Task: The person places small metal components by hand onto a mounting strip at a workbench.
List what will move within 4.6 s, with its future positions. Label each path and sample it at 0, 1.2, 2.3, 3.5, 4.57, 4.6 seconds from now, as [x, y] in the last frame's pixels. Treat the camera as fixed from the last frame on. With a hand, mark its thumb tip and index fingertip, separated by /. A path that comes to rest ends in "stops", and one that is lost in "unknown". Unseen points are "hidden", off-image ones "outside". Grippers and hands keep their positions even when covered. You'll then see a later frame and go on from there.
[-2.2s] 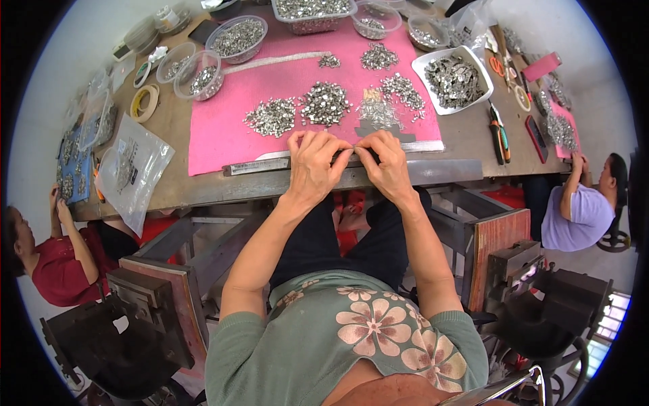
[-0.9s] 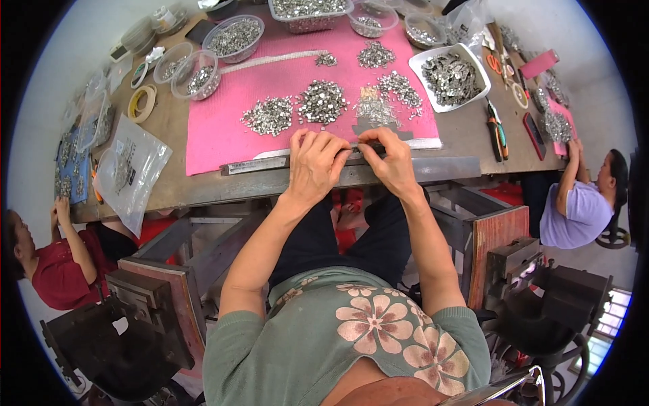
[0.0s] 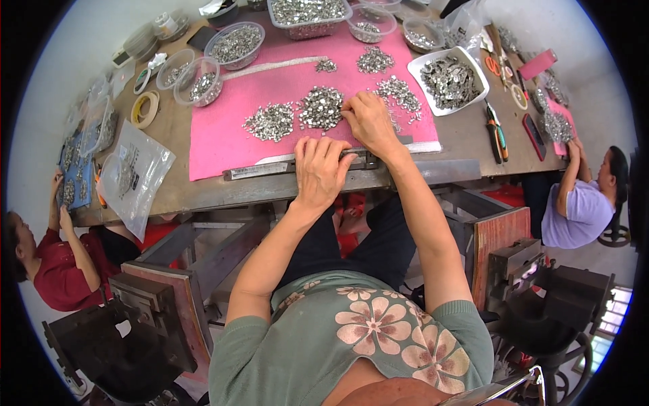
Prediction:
left hand: [350, 154]/[345, 147] [348, 156]/[345, 151] [246, 182]/[238, 166] [321, 93]/[320, 85] [318, 95]/[320, 91] [320, 106]/[322, 101]
right hand: [346, 112]/[349, 109] [363, 152]/[363, 147] [383, 152]/[388, 143] [387, 75]/[391, 73] [360, 133]/[362, 129] [359, 134]/[362, 130]

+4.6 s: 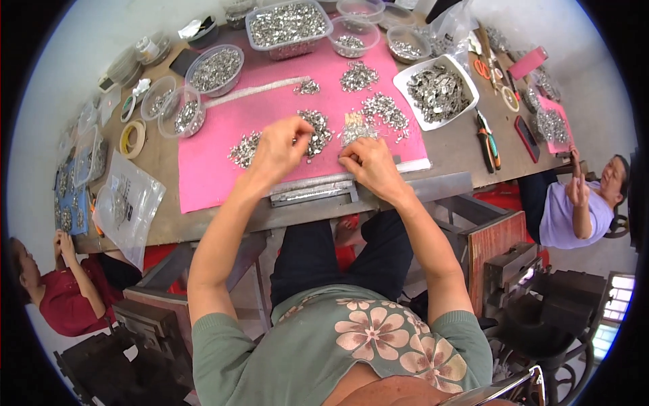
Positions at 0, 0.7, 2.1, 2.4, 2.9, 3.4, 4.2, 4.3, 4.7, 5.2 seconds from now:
left hand: [303, 132]/[305, 127] [308, 164]/[305, 161] [326, 183]/[327, 179] [329, 186]/[329, 182] [331, 193]/[332, 185] [297, 103]/[295, 100] [301, 162]/[298, 159] [298, 169]/[296, 166] [297, 171]/[297, 168] [317, 183]/[316, 180]
right hand: [345, 158]/[347, 153] [348, 157]/[350, 155] [366, 173]/[359, 173] [366, 173]/[361, 172] [367, 173]/[363, 173] [322, 91]/[328, 89] [323, 90]/[328, 90] [325, 105]/[330, 104] [332, 158]/[333, 155] [332, 160]/[337, 156]

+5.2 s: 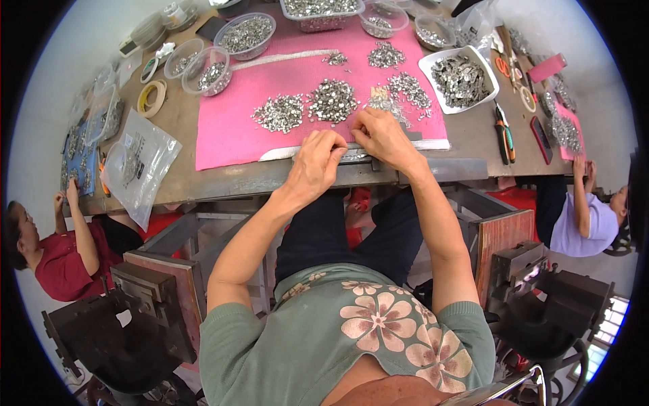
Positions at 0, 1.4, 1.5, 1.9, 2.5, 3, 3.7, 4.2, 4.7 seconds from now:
left hand: [341, 149]/[340, 145] [340, 165]/[337, 139] [340, 164]/[337, 138] [364, 169]/[362, 145] [384, 204]/[386, 171] [379, 206]/[388, 194] [377, 206]/[383, 197] [376, 205]/[382, 198] [370, 203]/[375, 194]
right hand: [356, 130]/[361, 126] [355, 156]/[358, 151] [354, 156]/[358, 151] [397, 156]/[382, 151] [390, 187]/[372, 175] [381, 192]/[363, 180] [378, 196]/[360, 184] stops

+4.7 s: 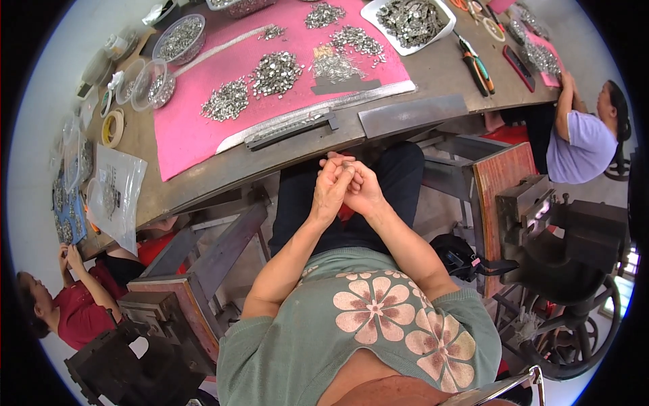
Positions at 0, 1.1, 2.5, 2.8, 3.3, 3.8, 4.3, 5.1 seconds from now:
left hand: [348, 169]/[352, 159] [347, 170]/[350, 161] [350, 173]/[351, 163] [351, 175]/[353, 164] [286, 162]/[292, 184] [310, 156]/[305, 186] [335, 170]/[336, 186] [354, 185]/[353, 172]
right hand: [350, 163]/[331, 155] [347, 164]/[330, 157] [345, 169]/[329, 161] [346, 168]/[329, 160] [413, 126]/[410, 158] [396, 132]/[397, 167] [391, 135]/[393, 172] [384, 139]/[386, 176]

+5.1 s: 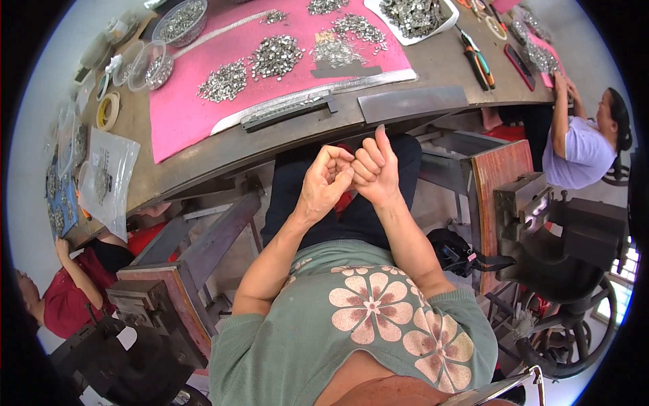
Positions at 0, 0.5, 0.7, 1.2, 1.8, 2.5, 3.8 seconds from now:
left hand: [351, 171]/[350, 159] [351, 173]/[348, 161] [350, 173]/[348, 162] [352, 171]/[348, 162] [348, 169]/[348, 164] [352, 171]/[349, 166] [320, 152]/[331, 158]

